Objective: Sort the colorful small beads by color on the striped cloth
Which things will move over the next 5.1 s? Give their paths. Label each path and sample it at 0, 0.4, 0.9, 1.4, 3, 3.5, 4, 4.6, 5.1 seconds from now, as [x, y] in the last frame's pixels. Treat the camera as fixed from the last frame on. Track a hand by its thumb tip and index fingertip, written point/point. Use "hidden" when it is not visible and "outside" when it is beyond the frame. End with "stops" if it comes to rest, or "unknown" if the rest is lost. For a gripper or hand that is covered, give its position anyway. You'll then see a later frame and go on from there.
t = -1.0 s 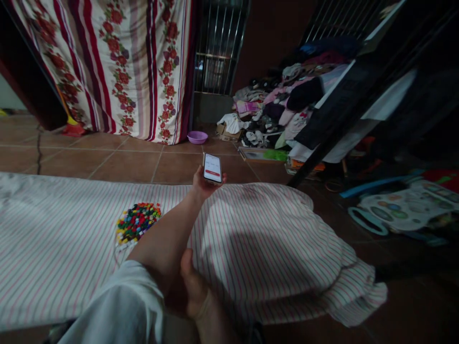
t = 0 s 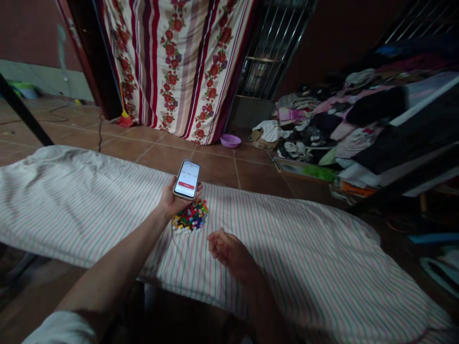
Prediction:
smartphone: [187, 180] [157, 183] [126, 181] [124, 179] [118, 181] stops
left hand: [176, 176]/[192, 175] [145, 180]/[162, 179] [113, 180]/[133, 178] [110, 180]/[131, 176] [87, 185]/[94, 178] [176, 218]/[168, 203] [196, 219]/[191, 203] [190, 203]/[190, 192] [188, 219]/[193, 201]
right hand: [217, 228]/[209, 240] [224, 216]/[225, 231] [219, 216]/[224, 230] [217, 216]/[222, 230] [222, 214]/[225, 225] [223, 214]/[222, 214] [217, 213]/[214, 208] [194, 198]/[188, 198] [196, 219]/[191, 213]

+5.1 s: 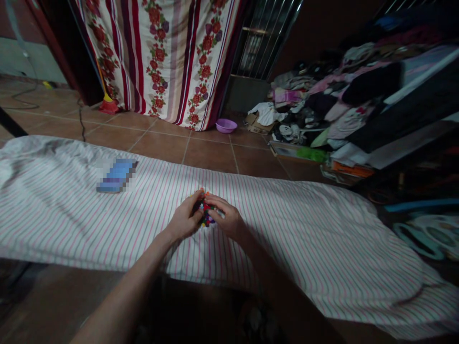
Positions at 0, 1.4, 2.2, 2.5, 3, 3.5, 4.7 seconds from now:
orange bead: hidden [219, 202] [262, 197] [272, 194] [291, 196] stops
left hand: [201, 210]/[204, 191] [196, 214]/[196, 205] stops
right hand: [210, 210]/[203, 203] [220, 205]/[218, 205] [261, 198]/[261, 198] [272, 197]/[270, 196] [292, 198]/[288, 196] [287, 198]/[284, 197] [225, 212]/[222, 209]

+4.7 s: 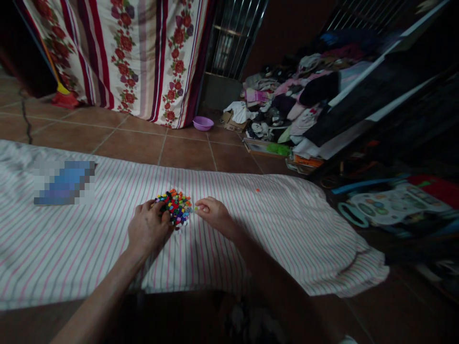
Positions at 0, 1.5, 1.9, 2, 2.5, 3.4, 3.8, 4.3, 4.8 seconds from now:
light green bead: [195, 208] [241, 187] stops
gray bead: hidden hidden hidden hidden hidden [192, 210] [210, 200] [223, 191] [220, 186]
left hand: [165, 211]/[165, 204] [162, 219]/[164, 220] [159, 211]/[159, 205] [158, 211]/[158, 204] [156, 213]/[157, 209] [157, 213]/[156, 207] [157, 212]/[158, 209] [157, 215]/[159, 212] [158, 215]/[158, 213]
right hand: [198, 211]/[196, 208] [243, 189]/[240, 189] [245, 189]/[243, 187] [241, 188]/[240, 185] [191, 208]/[188, 207] [195, 213]/[192, 210] [209, 202]/[210, 200] [224, 194]/[223, 192] [221, 188]/[218, 187]

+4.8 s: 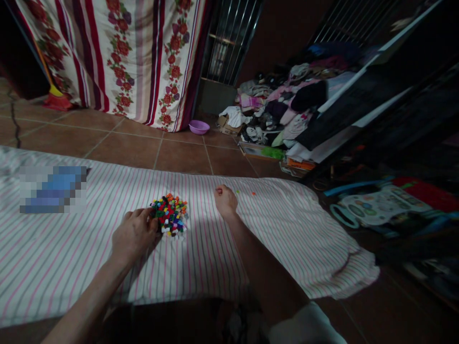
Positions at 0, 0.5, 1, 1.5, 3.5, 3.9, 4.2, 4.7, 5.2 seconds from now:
pink bead: hidden hidden hidden hidden [201, 207] [200, 196] [199, 192] [200, 190] hidden
left hand: [153, 221]/[154, 218] [153, 220]/[154, 217] [149, 217]/[150, 215] [149, 221]/[150, 220] [153, 224]/[155, 220] [151, 223]/[151, 223] [150, 222]/[149, 224] [149, 218]/[148, 221] [141, 219]/[146, 218]
right hand: [217, 192]/[215, 191] [217, 193]/[214, 191] [215, 197]/[213, 195] [188, 232]/[185, 225] [203, 213]/[200, 212] [203, 200]/[199, 197] [203, 193]/[200, 191] [202, 193]/[199, 191] [192, 205]/[185, 200]

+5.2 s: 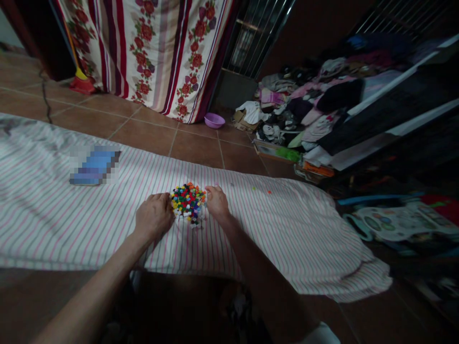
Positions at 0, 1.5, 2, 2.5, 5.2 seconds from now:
left hand: [168, 202]/[170, 201] [166, 197]/[169, 191] [178, 217]/[179, 208] [197, 232]/[188, 201] unknown
right hand: [210, 195]/[203, 190] [197, 190]/[188, 184] [206, 210]/[198, 204] [211, 208]/[202, 203] [204, 200]/[202, 198]

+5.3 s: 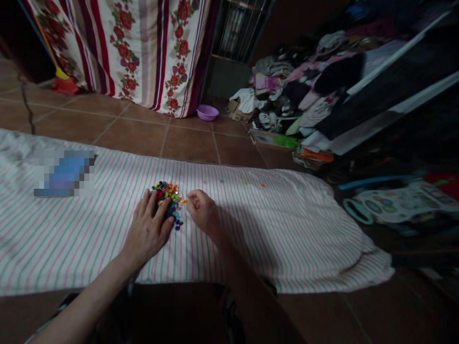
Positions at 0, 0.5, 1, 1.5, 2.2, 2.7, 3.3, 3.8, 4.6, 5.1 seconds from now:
right hand: [190, 202]/[187, 199] [215, 195]/[211, 188] [222, 197]/[219, 193] [213, 197]/[209, 194] [211, 200]/[207, 199] [206, 203]/[203, 202] [202, 201]/[201, 202] [189, 206]/[187, 198] [186, 205]/[184, 205] [186, 204]/[184, 201]

